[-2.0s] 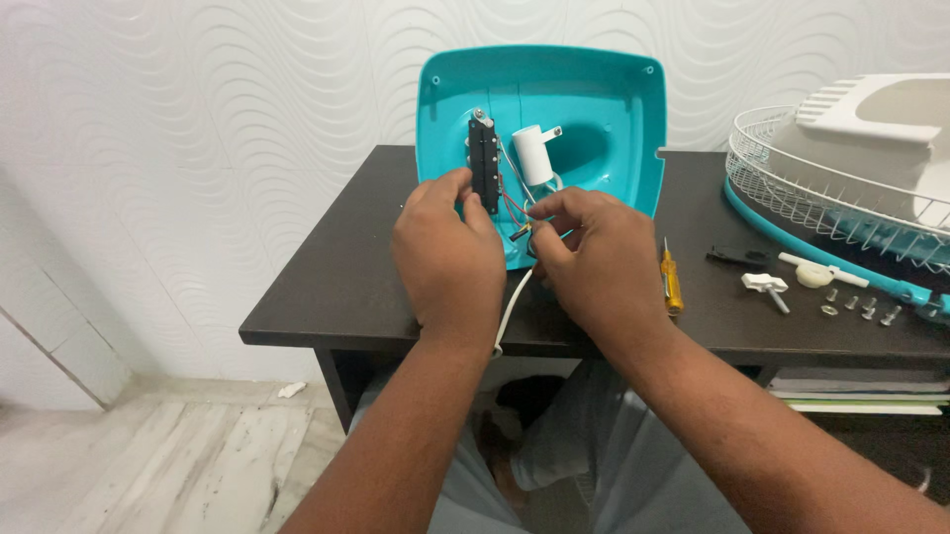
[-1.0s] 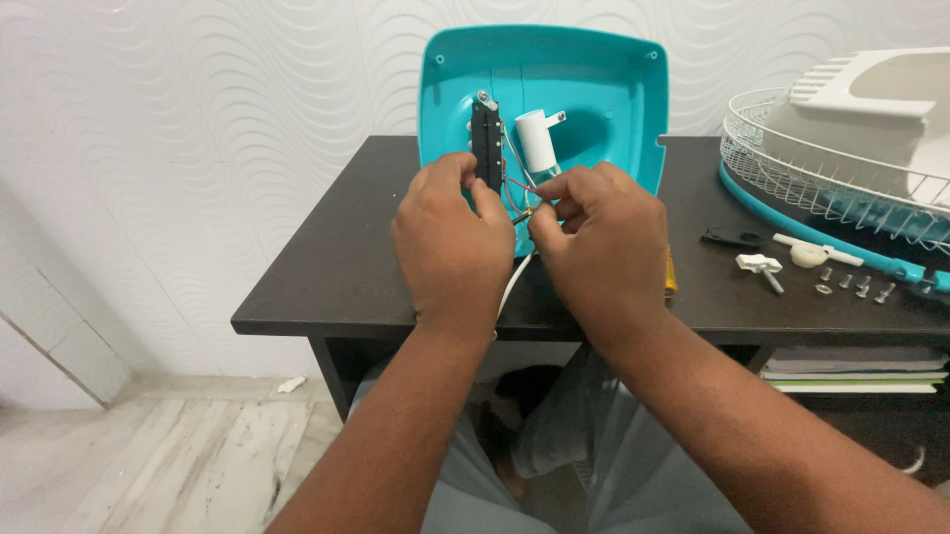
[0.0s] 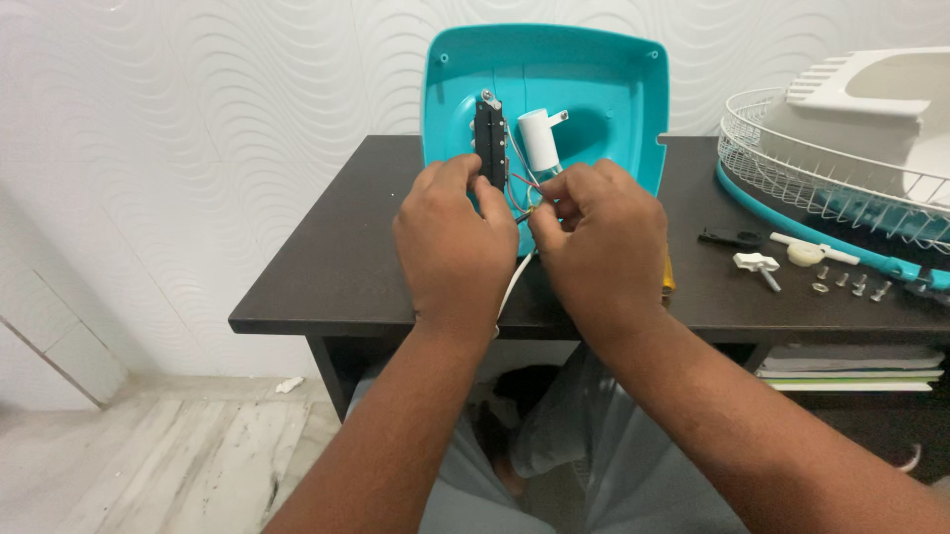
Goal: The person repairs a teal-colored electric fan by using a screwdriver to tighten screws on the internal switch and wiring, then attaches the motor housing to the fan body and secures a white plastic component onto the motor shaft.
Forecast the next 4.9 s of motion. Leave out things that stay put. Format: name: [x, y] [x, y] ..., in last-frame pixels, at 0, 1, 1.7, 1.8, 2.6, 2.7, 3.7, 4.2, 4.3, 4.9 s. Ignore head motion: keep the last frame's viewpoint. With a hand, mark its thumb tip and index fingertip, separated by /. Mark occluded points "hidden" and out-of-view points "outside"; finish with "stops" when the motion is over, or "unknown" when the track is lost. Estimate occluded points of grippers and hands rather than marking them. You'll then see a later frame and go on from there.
teal fan base with stand: [545, 129] [545, 129] [545, 129] [545, 129] [545, 129] [545, 129] [545, 129] [545, 129] [545, 129] [533, 147]
left hand: [481, 179]/[473, 165] [481, 184]/[471, 167] [535, 191]/[540, 184] [540, 201]/[546, 189] [537, 202]/[543, 195] [534, 200]/[543, 189] [516, 186]/[520, 173] [452, 188]/[399, 137] [447, 183]/[351, 128] [438, 195]/[409, 182]
right hand: [537, 203]/[549, 198] [524, 215]/[521, 194] [556, 180]/[555, 151] [563, 170]/[552, 156] [558, 186]/[553, 176] [599, 214]/[602, 193] [602, 260]/[623, 195] [608, 258]/[621, 219] [607, 262]/[618, 225] [615, 260]/[627, 231]

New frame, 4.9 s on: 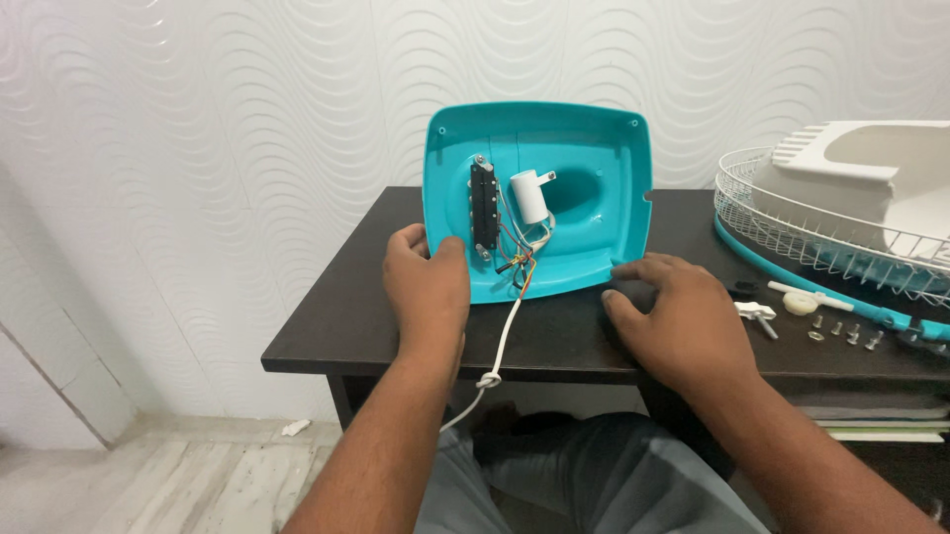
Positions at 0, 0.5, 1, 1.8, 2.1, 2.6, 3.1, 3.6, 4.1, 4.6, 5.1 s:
teal fan base with stand: [536, 200] [537, 201] [537, 200] [510, 200] [513, 198] [506, 198] [440, 187] [411, 180] [412, 177] [423, 167] [426, 168]
grey metal fan motor: hidden hidden hidden [654, 187] [654, 187] [654, 187] [654, 187] [654, 187] [620, 195] [625, 210] [630, 211]
left hand: [451, 239]/[425, 225] [451, 242]/[425, 226] [441, 252]/[429, 225] [410, 247]/[364, 230] [491, 254]/[423, 201] [661, 260]/[585, 226] [530, 264]/[522, 225] [434, 267]/[433, 210] [428, 254]/[429, 233] [419, 249]/[429, 229] [419, 243]/[420, 230]
right hand: [610, 300]/[622, 274] [642, 314]/[646, 269] [691, 268]/[691, 231] [645, 323]/[649, 293] [654, 318]/[655, 287] [656, 314]/[661, 285] [651, 297]/[662, 279] [650, 210]/[667, 172] [629, 205]/[645, 198] [635, 190]/[653, 194] [632, 250]/[636, 167]

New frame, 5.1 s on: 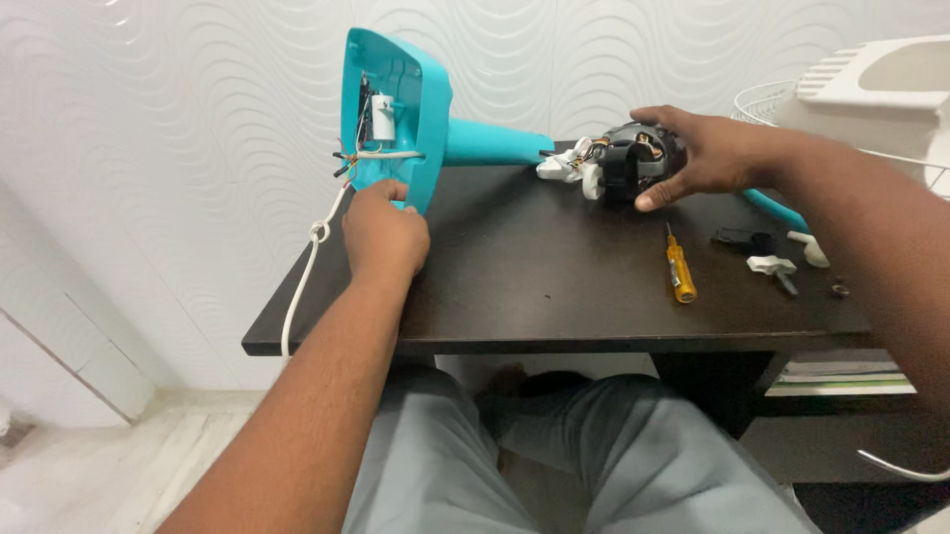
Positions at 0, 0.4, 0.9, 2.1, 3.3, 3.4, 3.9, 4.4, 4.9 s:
teal fan base with stand: [411, 128] [415, 132] [412, 136] [414, 132] [383, 136] stops
grey metal fan motor: [635, 162] [621, 176] [611, 194] [557, 259] [573, 253] stops
left hand: [409, 211]/[409, 197] [408, 207]/[405, 195] [386, 205]/[388, 195] [406, 217]/[333, 186] [457, 256]/[465, 230] [458, 259]/[463, 231] [457, 260]/[466, 233] [459, 284]/[466, 259] [446, 361]/[456, 362]
right hand: [640, 208]/[644, 115] [643, 224]/[626, 134] [635, 245]/[623, 148] [568, 326]/[565, 197] [939, 302]/[944, 284] [891, 273]/[912, 245] [763, 238]/[756, 208] [745, 242]/[747, 214] [683, 284]/[683, 271]

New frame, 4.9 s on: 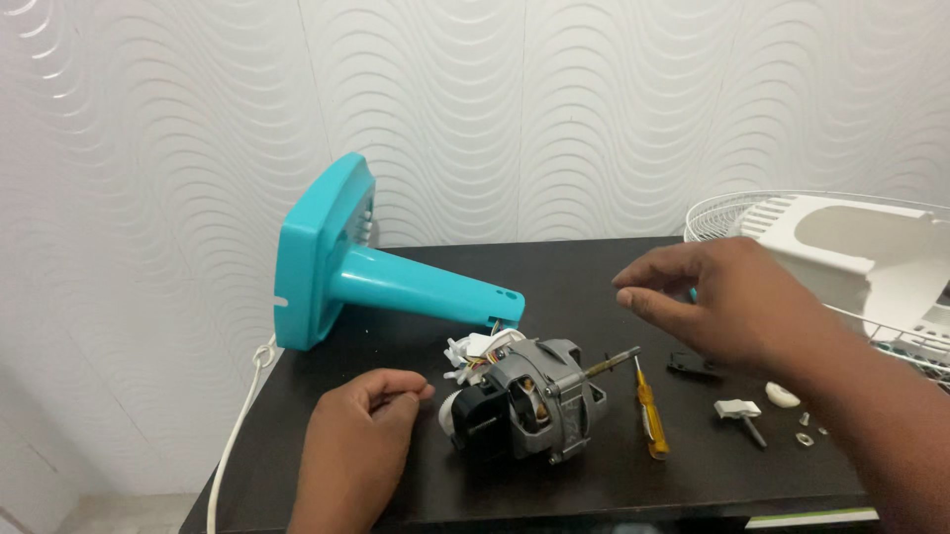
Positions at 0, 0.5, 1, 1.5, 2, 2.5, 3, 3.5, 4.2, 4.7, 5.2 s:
white plastic shaft pin: [766, 289] [766, 289] [766, 289] [766, 289] [766, 289] [728, 261] [740, 259] [762, 231] [750, 226] [534, 251] [519, 278]
cream plastic gear: [782, 395] [782, 395] [782, 395] [782, 395] [782, 395] [782, 395] [782, 395] [782, 395] [730, 240] [518, 281] [502, 298]
left hand: [414, 392]/[424, 392] [414, 327]/[413, 321] [448, 374]/[466, 379] [633, 484]/[634, 484] [635, 522]/[626, 522] [615, 529]/[605, 530] [620, 528]/[607, 528] [617, 519]/[606, 525] [618, 277]/[621, 261] [496, 298]/[498, 250] [510, 325]/[509, 284]
right hand: [625, 305]/[627, 293] [727, 264]/[732, 249] [777, 311]/[782, 294] [857, 250]/[858, 240] [768, 275]/[751, 256] [766, 271]/[758, 261] [760, 264]/[752, 253] [778, 245]/[756, 244] [742, 257]/[752, 235] [535, 285]/[529, 267] [522, 306]/[522, 286]

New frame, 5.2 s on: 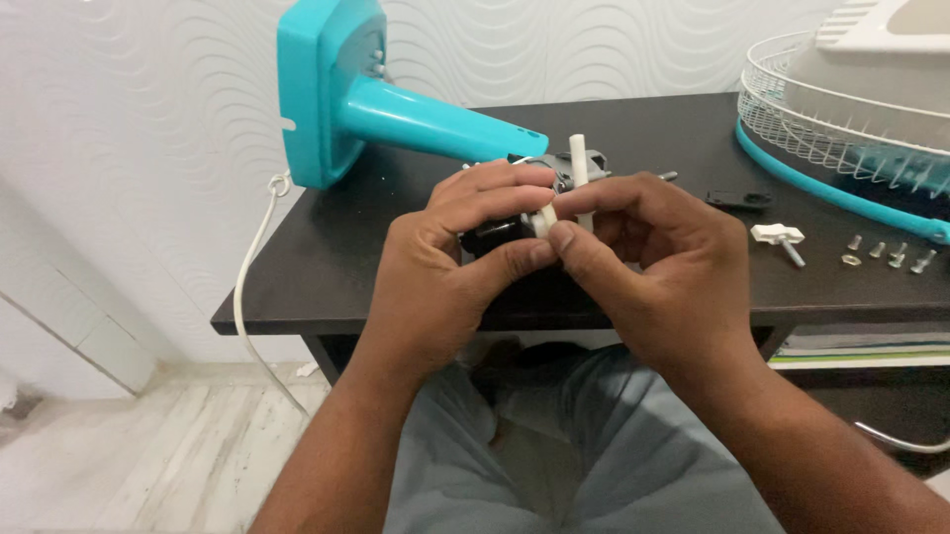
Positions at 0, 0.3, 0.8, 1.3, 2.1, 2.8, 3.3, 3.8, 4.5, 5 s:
grey metal fan motor: [552, 181] [552, 181] [552, 181] [552, 181] [552, 181] [552, 181] [552, 181] [552, 181] [552, 181] [607, 196]
white plastic shaft pin: [580, 178] [568, 177] [580, 213] [626, 197] [531, 229] [546, 237] [562, 250] [619, 247] [599, 231] [625, 285]
cream plastic gear: [545, 221] [522, 204] [486, 193] [504, 197] [544, 234] [538, 236] [552, 248] [594, 243] [571, 225] [598, 279]
left hand: [552, 256]/[552, 207] [518, 207]/[539, 190] [480, 204]/[500, 175] [492, 213]/[513, 180] [525, 242]/[533, 224] [524, 247]/[538, 218] [532, 259]/[539, 239] [523, 222]/[511, 180] [490, 211]/[486, 182] [499, 191]/[513, 196]
right hand: [565, 236]/[566, 212] [571, 241]/[551, 217] [569, 237]/[570, 214] [581, 242]/[577, 204] [563, 236]/[541, 262] [547, 270]/[549, 234] [554, 275]/[553, 246] [571, 268]/[587, 236] [549, 259]/[569, 228] [564, 298]/[586, 275]

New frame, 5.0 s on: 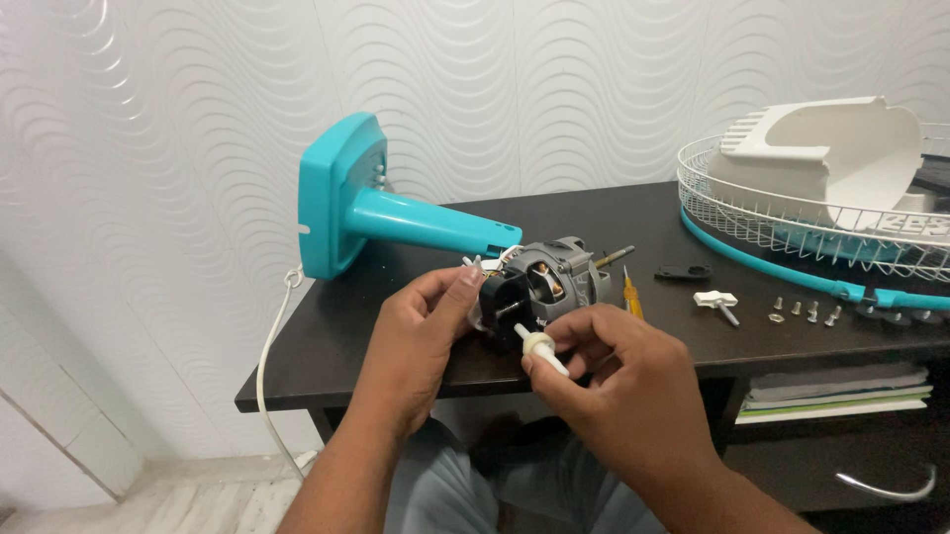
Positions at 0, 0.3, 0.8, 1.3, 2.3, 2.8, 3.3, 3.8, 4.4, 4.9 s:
white plastic shaft pin: [542, 349] [538, 334] [525, 326] [518, 310] [533, 310] [530, 315] [531, 306] [559, 306] [553, 307] [552, 301]
cream plastic gear: [537, 346] [535, 331] [520, 323] [512, 306] [516, 299] [516, 299] [522, 299] [544, 305] [541, 306] hidden
left hand: [476, 277]/[489, 279] [490, 287]/[488, 275] [477, 282]/[496, 282] [483, 287]/[499, 284] [509, 309]/[507, 286] [509, 307]/[505, 290] [498, 309]/[504, 281] [529, 326]/[516, 289] [535, 330]/[518, 288] [534, 326]/[509, 281]
right hand: [531, 361]/[549, 342] [530, 350]/[543, 326] [517, 344]/[533, 315] [509, 323]/[526, 296] [516, 316]/[526, 286] [542, 334]/[544, 311] [524, 309]/[545, 313] [551, 310]/[561, 299] [553, 317]/[554, 305] [552, 311]/[568, 308]

